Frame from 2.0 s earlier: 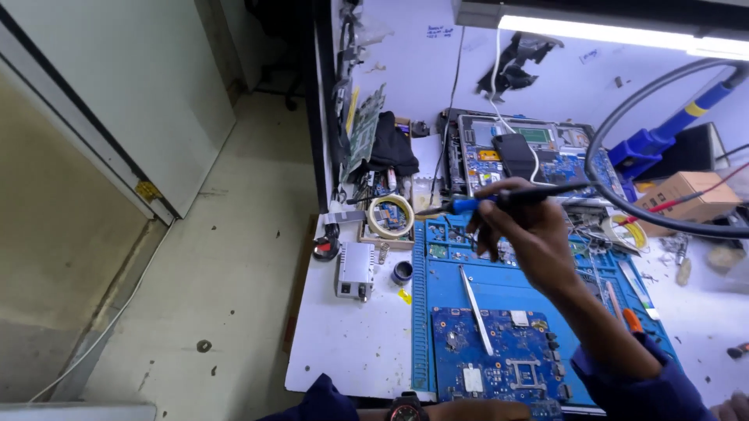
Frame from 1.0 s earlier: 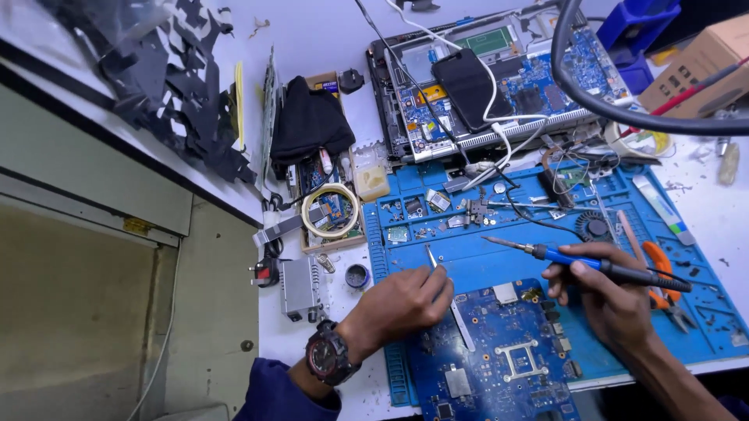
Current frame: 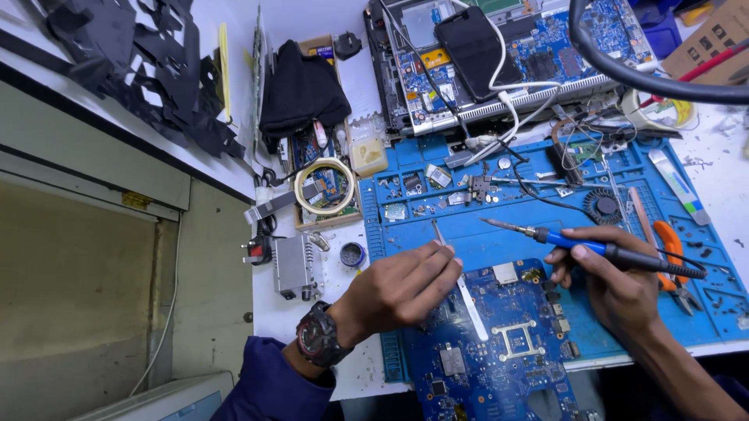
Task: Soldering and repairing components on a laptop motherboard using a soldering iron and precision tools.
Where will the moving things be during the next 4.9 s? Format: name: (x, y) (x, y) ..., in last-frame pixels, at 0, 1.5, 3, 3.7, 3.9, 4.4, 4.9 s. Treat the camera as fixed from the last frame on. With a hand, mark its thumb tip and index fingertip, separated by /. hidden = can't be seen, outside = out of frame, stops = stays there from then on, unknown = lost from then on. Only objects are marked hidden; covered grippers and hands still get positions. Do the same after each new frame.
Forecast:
blue and black soldering iron: (588, 247) (572, 321) (568, 313) stops
silver tweezers: (461, 284) (450, 273) (456, 273) (451, 273) stops
right hand: (575, 254)/(563, 236) (549, 307)/(546, 303) (551, 303)/(544, 297) stops

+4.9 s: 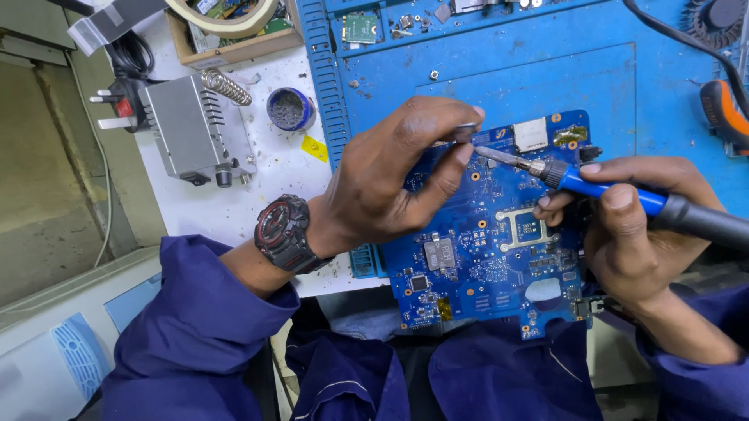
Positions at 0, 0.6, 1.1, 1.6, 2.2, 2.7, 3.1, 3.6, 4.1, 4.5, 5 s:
blue and black soldering iron: (635, 200) (674, 211) (629, 216) (622, 212) (616, 216) (609, 217) (606, 211) stops
silver tweezers: (456, 136) (445, 208) (455, 197) (457, 194) stops
left hand: (466, 153)/(472, 125) (463, 151)/(465, 140) (474, 148)/(468, 135) (471, 145)/(466, 137) stops
right hand: (609, 184)/(595, 172) (627, 190)/(649, 184) (569, 209)/(586, 184) (567, 211)/(581, 181) (565, 218)/(578, 183) (559, 217)/(570, 182) (558, 209)/(570, 176) (556, 211)/(563, 179) (556, 211)/(562, 179) (559, 209)/(569, 177) (555, 210)/(563, 179)

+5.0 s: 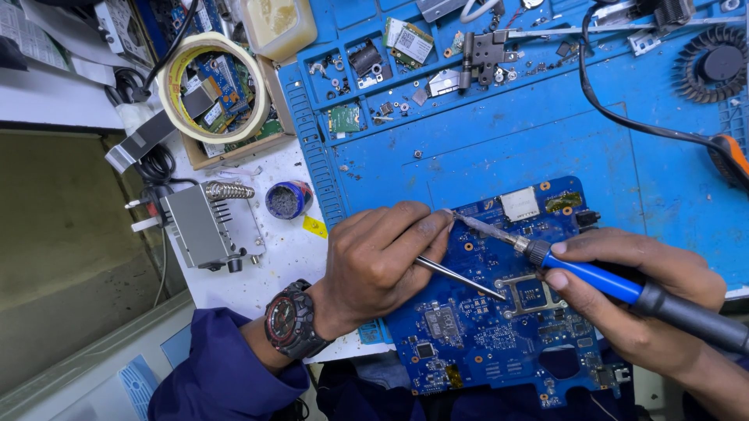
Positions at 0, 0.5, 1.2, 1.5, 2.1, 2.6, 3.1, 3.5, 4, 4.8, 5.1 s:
blue and black soldering iron: (604, 281) (603, 281) (604, 282) (609, 283) (618, 286) (620, 283) (625, 281) (623, 281) (621, 279) (616, 287) (612, 288)
silver tweezers: (446, 271) (448, 271) (446, 273) (447, 273) (442, 290) (369, 224) (364, 274) (374, 300) (382, 314) stops
left hand: (452, 233)/(449, 221) (452, 230)/(450, 221) (451, 227)/(450, 221) (452, 228)/(449, 221) (450, 241)/(449, 227) (381, 243)/(401, 212) (420, 252)/(422, 221) (424, 275)/(433, 255) (413, 286)/(422, 264) stops
right hand: (556, 280)/(561, 247) (554, 278)/(559, 249) (555, 279)/(559, 251) (560, 283)/(564, 249) (565, 280)/(574, 248) (575, 274)/(583, 246) (580, 272)/(587, 247) (577, 270)/(586, 247) (576, 276)/(579, 247) (571, 280)/(573, 252) (566, 285)/(563, 256)

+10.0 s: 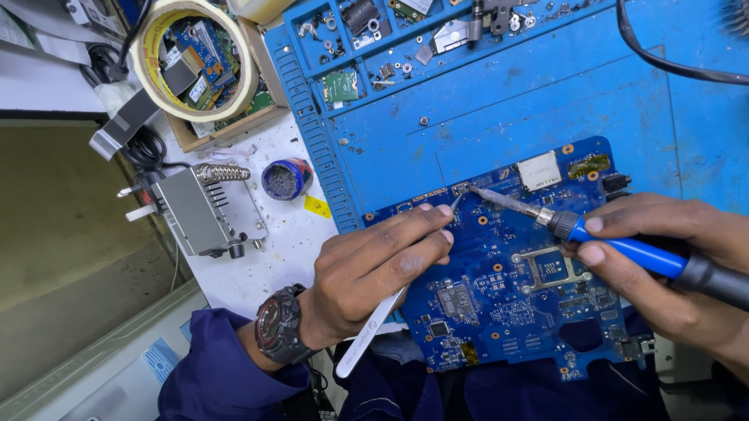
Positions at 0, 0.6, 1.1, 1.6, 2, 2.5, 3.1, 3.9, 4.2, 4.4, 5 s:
blue and black soldering iron: (644, 254) (640, 254) (649, 257) (652, 257) (665, 267) stops
silver tweezers: (397, 292) (397, 292) (395, 293) (391, 299) (412, 296) (413, 285) stops
right hand: (591, 259)/(587, 222) (589, 261)/(583, 222) (594, 263)/(590, 225) (594, 264)/(588, 227) (610, 271)/(602, 236) (615, 273)/(607, 238) (610, 276)/(600, 244) (607, 275)/(593, 240) (607, 276)/(593, 239) (611, 276)/(595, 241) (604, 279)/(593, 246)

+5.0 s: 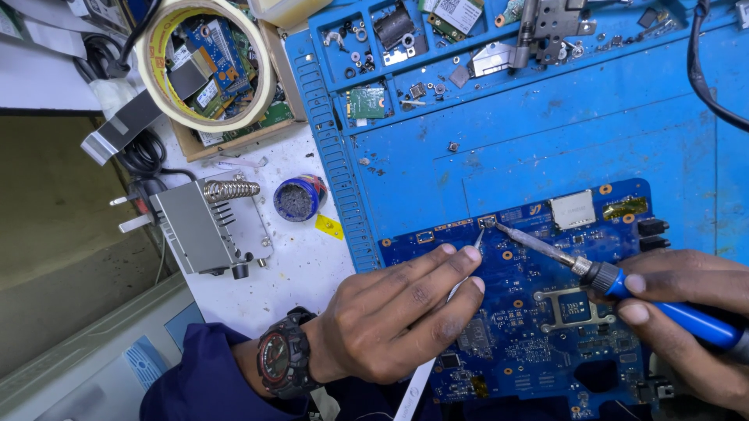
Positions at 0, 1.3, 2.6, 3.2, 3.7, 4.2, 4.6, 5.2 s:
right hand: (624, 321)/(613, 284) (627, 320)/(614, 284) (634, 321)/(622, 278) (634, 315)/(628, 274) (628, 321)/(617, 280) (624, 318)/(615, 273) stops

